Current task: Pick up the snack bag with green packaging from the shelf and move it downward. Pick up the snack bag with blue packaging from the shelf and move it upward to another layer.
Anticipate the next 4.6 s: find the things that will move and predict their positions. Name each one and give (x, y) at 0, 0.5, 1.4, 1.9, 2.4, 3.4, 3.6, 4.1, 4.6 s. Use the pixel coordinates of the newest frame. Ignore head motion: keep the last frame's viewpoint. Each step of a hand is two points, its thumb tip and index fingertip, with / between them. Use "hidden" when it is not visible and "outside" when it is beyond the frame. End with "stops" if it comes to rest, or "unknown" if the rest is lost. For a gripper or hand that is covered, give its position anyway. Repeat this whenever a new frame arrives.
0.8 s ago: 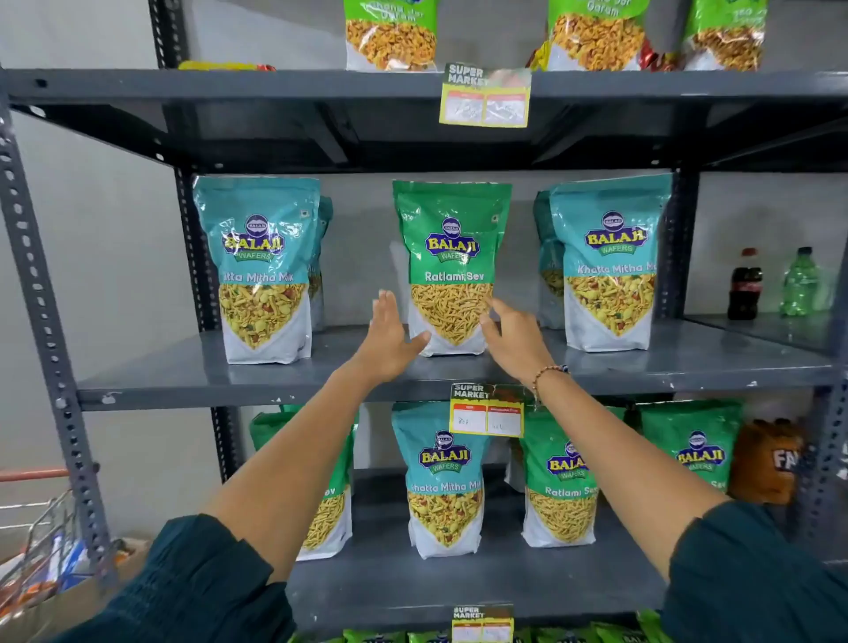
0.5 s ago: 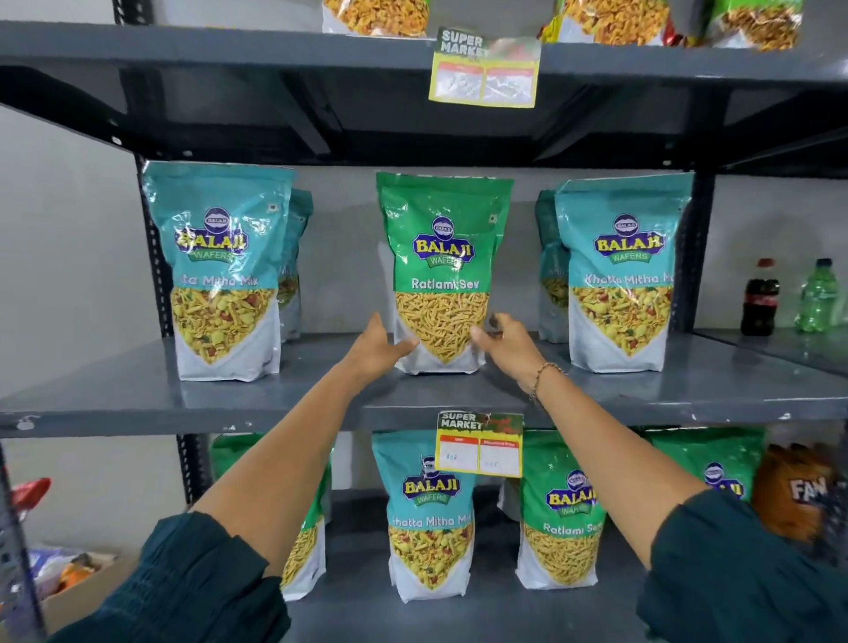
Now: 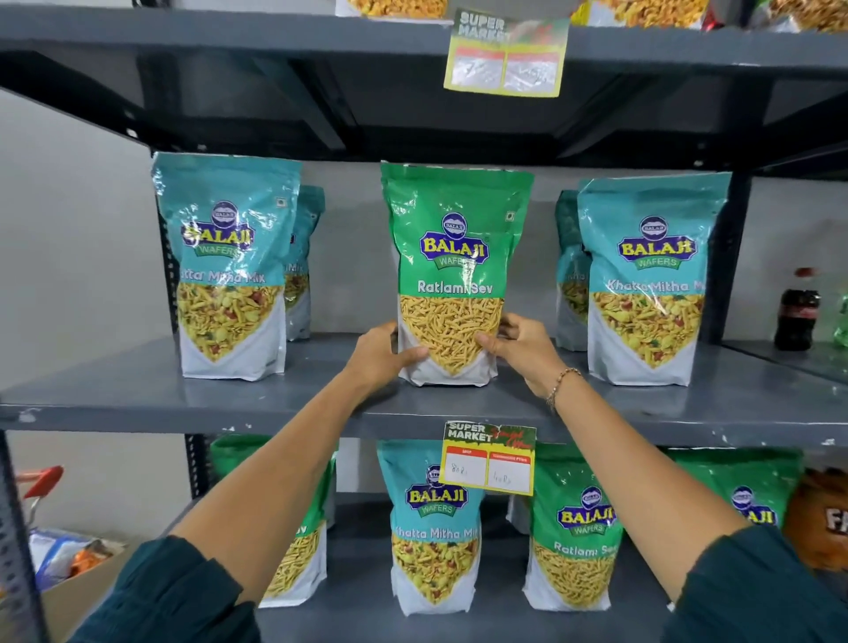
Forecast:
green Balaji Ratlami Sev bag: (453, 276) (430, 284) (308, 606) (298, 557) (312, 551) stops
blue Balaji Khatta Mitha Mix bag: (435, 524) (435, 524) (435, 524) (435, 524) (435, 524) (435, 505) (447, 518) (492, 585) (497, 559)
left hand: (429, 352)/(418, 340) (397, 397)/(383, 371) outside outside/(255, 596) (286, 635)/(263, 590) (407, 565)/(396, 548) (411, 578)/(410, 561) outside/(428, 639) outside/(415, 642)
right hand: (474, 341)/(479, 325) (464, 378)/(472, 352) outside (317, 632)/(335, 589) (331, 623)/(348, 579) (456, 570)/(470, 552) (467, 588)/(485, 572) outside outside

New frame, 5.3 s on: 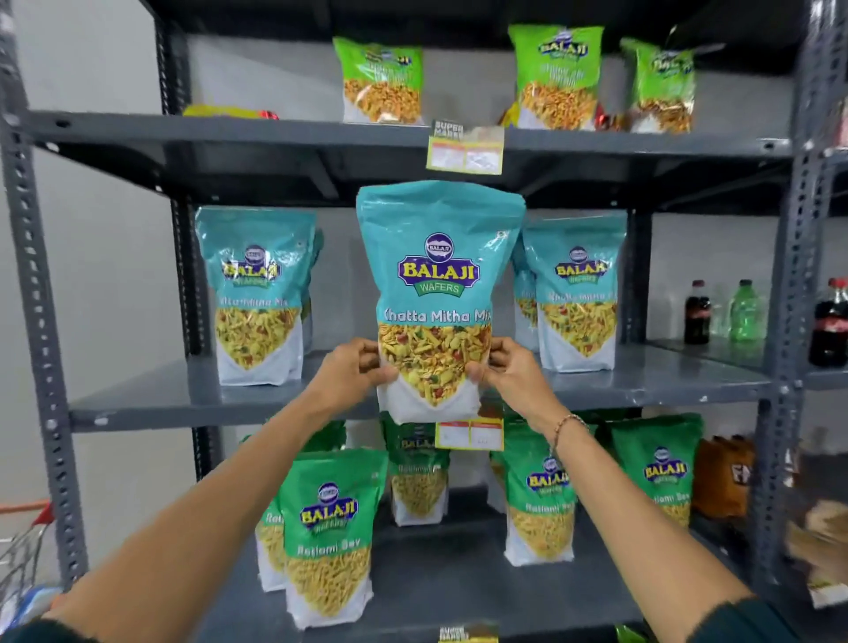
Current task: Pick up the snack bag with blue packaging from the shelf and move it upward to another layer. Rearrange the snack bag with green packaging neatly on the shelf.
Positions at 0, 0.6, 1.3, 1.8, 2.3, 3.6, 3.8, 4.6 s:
green Balaji Ratlami Sev bag: (330, 534) (330, 534) (330, 534) (330, 534) (330, 534) (432, 494) stops
blue Balaji Khatta Mitha Mix bag: (437, 300) (433, 297) (434, 297) (436, 365) stops
left hand: (396, 373)/(389, 358) (405, 344)/(401, 335) (410, 344)/(402, 336) (392, 335)/(390, 338) (342, 492)/(344, 502) (412, 553)/(398, 546) stops
right hand: (462, 362)/(474, 349) (453, 342)/(461, 331) (455, 339)/(462, 332) (472, 336)/(476, 331) (410, 507)/(406, 505) (448, 548)/(452, 530) stops

